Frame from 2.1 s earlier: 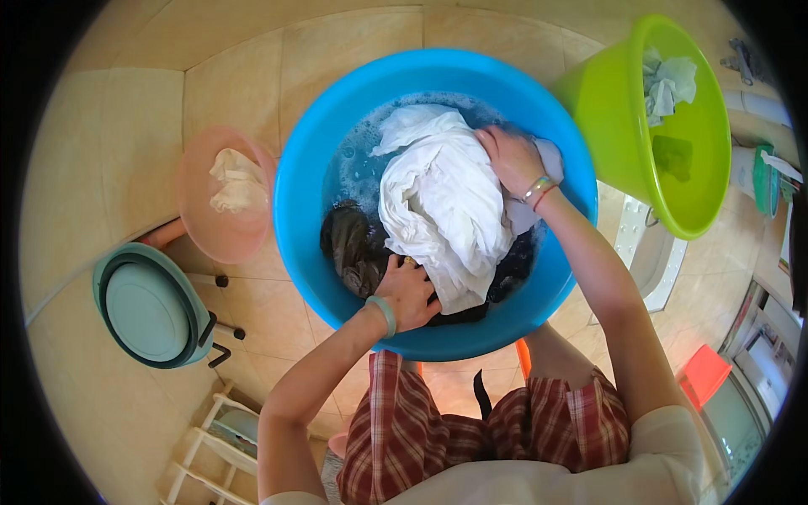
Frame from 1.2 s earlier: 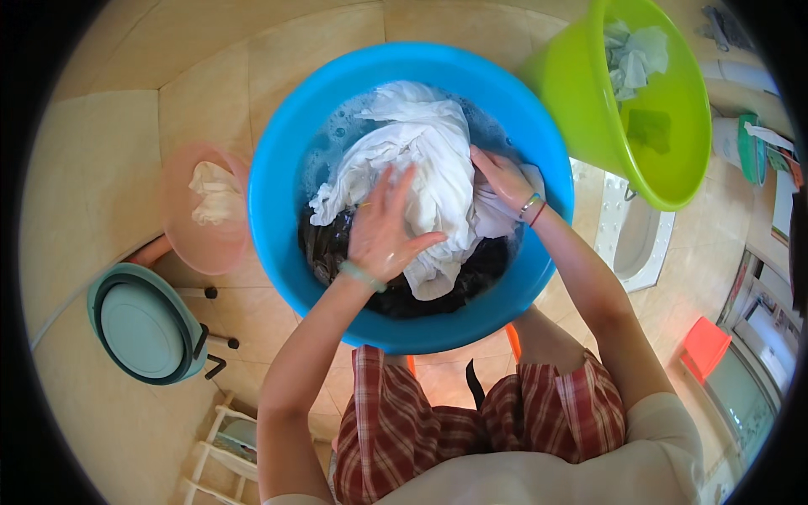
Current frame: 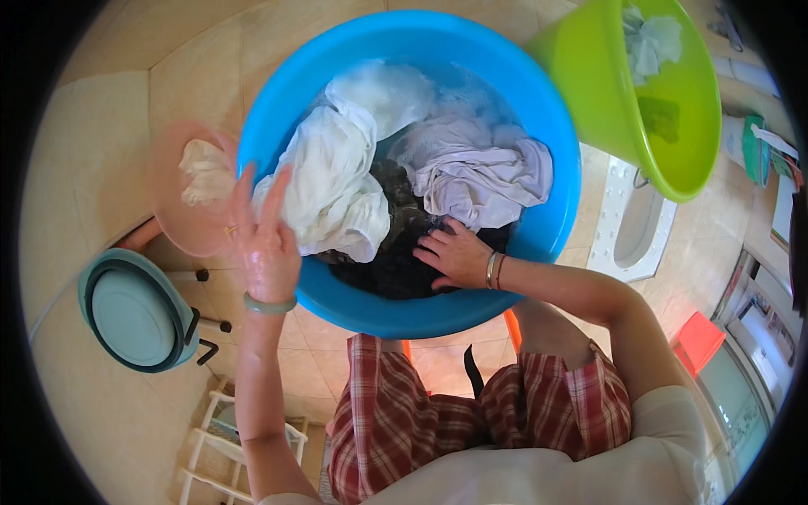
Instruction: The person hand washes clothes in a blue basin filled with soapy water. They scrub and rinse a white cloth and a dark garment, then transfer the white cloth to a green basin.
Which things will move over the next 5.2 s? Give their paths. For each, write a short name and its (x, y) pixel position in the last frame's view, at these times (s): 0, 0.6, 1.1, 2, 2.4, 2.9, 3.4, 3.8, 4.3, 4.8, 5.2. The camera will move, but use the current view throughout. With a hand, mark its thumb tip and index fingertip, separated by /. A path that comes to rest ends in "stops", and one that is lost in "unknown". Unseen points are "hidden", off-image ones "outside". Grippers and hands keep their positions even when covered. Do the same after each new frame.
white cloth: (335, 170) (336, 155) (379, 216) (378, 154) (372, 135) (373, 145) (360, 144) (367, 140) (370, 142) (357, 144) (364, 150)
black garment: (414, 265) (434, 251) (402, 271) stops
left hand: (272, 220)/(286, 171) (362, 175)/(354, 128) (337, 273)/(348, 226) (358, 162)/(357, 120) (380, 146)/(374, 127) (341, 138)/(376, 125) (351, 161)/(365, 142) (354, 136)/(364, 123) (350, 118)/(390, 117) (351, 153)/(364, 139) (359, 159)/(372, 140)
right hand: (430, 276)/(434, 256) (461, 202)/(452, 215) (425, 172)/(423, 155) (415, 131)/(417, 93) (434, 124)/(437, 94) (334, 236)/(348, 228) (349, 206)/(361, 203) (421, 81)/(433, 86) (350, 242)/(323, 229) (361, 129)/(371, 132) (361, 134)/(371, 137)

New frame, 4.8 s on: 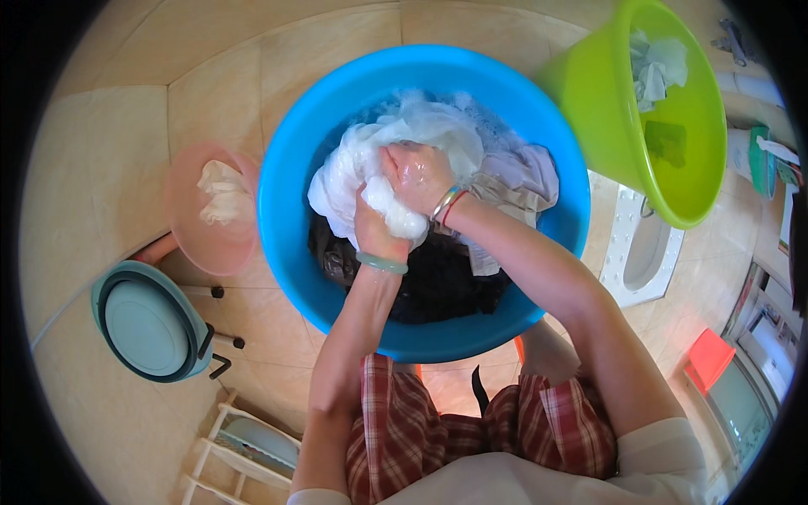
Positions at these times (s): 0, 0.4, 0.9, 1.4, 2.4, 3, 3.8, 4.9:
white cloth: (379, 170) (387, 176) (400, 179) (422, 221) (404, 231) (412, 202) (425, 218) (414, 218)
left hand: (373, 180)/(387, 166) (381, 186)/(394, 168) (392, 191)/(407, 175) (447, 283)/(447, 286) (304, 242)/(328, 225) (369, 185)/(353, 161) (369, 182)/(376, 158) (331, 162)/(368, 154)
right hand: (384, 158)/(394, 161) (384, 163)/(393, 166) (412, 183)/(419, 179) (466, 206)/(455, 184) (507, 141)/(506, 137) (402, 152)/(406, 134) (330, 295)/(336, 273) (366, 204)/(360, 190)

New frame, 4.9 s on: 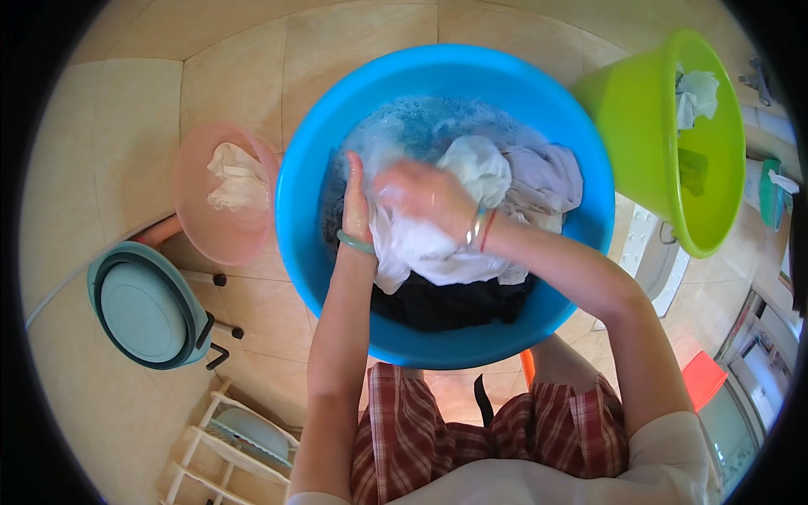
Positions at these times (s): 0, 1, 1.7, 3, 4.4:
white cloth: (439, 221) (450, 235) (423, 207) (436, 214) (430, 219)
left hand: (356, 153)/(394, 147) (383, 182)/(402, 166) (357, 157)/(382, 147) (363, 168)/(361, 163) (350, 167)/(351, 155)
right hand: (390, 201)/(385, 185) (398, 148)/(410, 153) (378, 245)/(368, 235) (418, 151)/(423, 132) (414, 146)/(423, 129)

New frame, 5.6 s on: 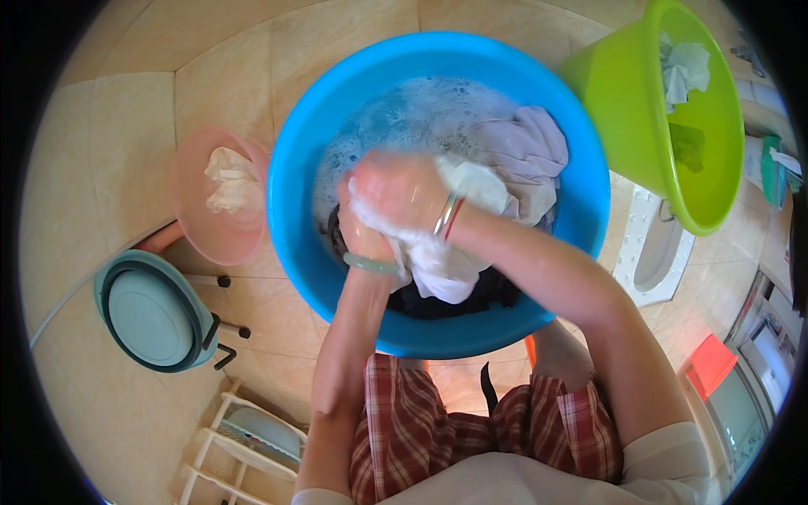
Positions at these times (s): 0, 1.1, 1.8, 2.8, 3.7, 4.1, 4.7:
white cloth: (436, 227) (428, 212) (427, 203) (431, 215) (402, 227) (415, 215) (416, 206)
left hand: (354, 173)/(382, 162) (333, 166)/(364, 152) (347, 160)/(379, 146) (348, 171)/(376, 167) (374, 196)/(370, 177) (350, 171)/(337, 159) (364, 174)/(361, 131)
right hand: (364, 182)/(376, 181) (335, 298)/(347, 287) (405, 109)/(423, 113) (331, 280)/(348, 274) (425, 204)/(410, 162) (412, 143)/(404, 112) (377, 295)/(360, 277)

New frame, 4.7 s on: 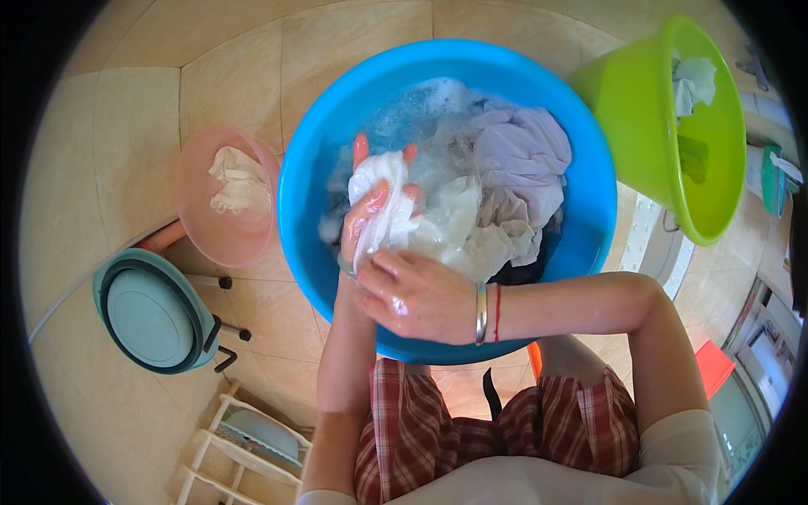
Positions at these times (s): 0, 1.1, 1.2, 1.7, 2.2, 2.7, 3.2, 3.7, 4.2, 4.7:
white cloth: (423, 215) (424, 228) (427, 239) (434, 216) (433, 249) (429, 228) (432, 219) (433, 251) (427, 231) (429, 213)
left hand: (372, 182)/(368, 139) (360, 167)/(361, 151) (357, 161)/(368, 142) (344, 169)/(375, 161) (364, 170)/(386, 162) (357, 157)/(363, 143) (331, 161)/(369, 161) (363, 174)/(381, 165) (359, 157)/(360, 147) (352, 152)/(394, 146)
right hand: (383, 303)/(367, 285) (415, 153)/(401, 138) (400, 186)/(386, 175) (328, 295)/(351, 282) (399, 149)/(405, 149) (410, 153)/(407, 143) (331, 306)/(348, 290) (382, 155)/(390, 154) (423, 149)/(423, 141) (340, 310)/(351, 291)

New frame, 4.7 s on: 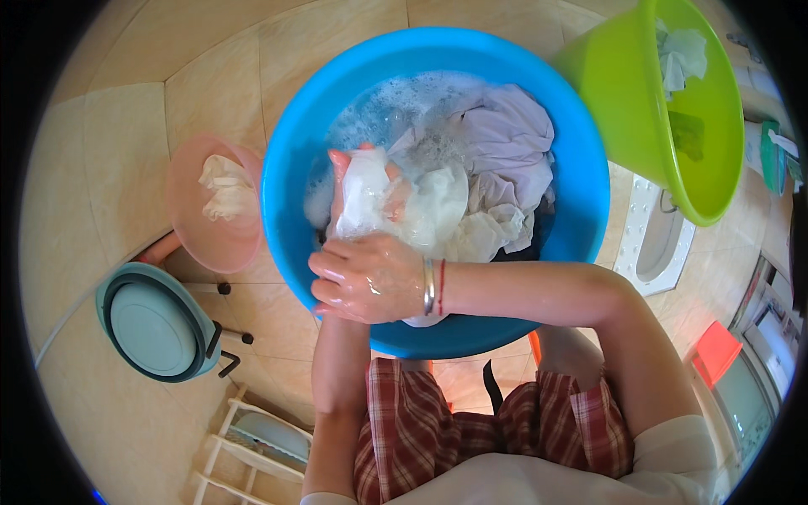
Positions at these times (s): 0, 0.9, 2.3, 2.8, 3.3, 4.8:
white cloth: (410, 208) (400, 213) (392, 169) (397, 173) (393, 190) (420, 216)
left hand: (329, 152)/(371, 142) (311, 175)/(301, 158) (395, 184)/(365, 150) (349, 157)/(381, 145) (370, 193)/(386, 173) (379, 196)/(400, 185)
right hand: (329, 311)/(338, 291) (424, 176)/(427, 149) (418, 175)/(407, 151) (381, 252)/(361, 243) (353, 229)/(369, 226) (401, 155)/(412, 155)

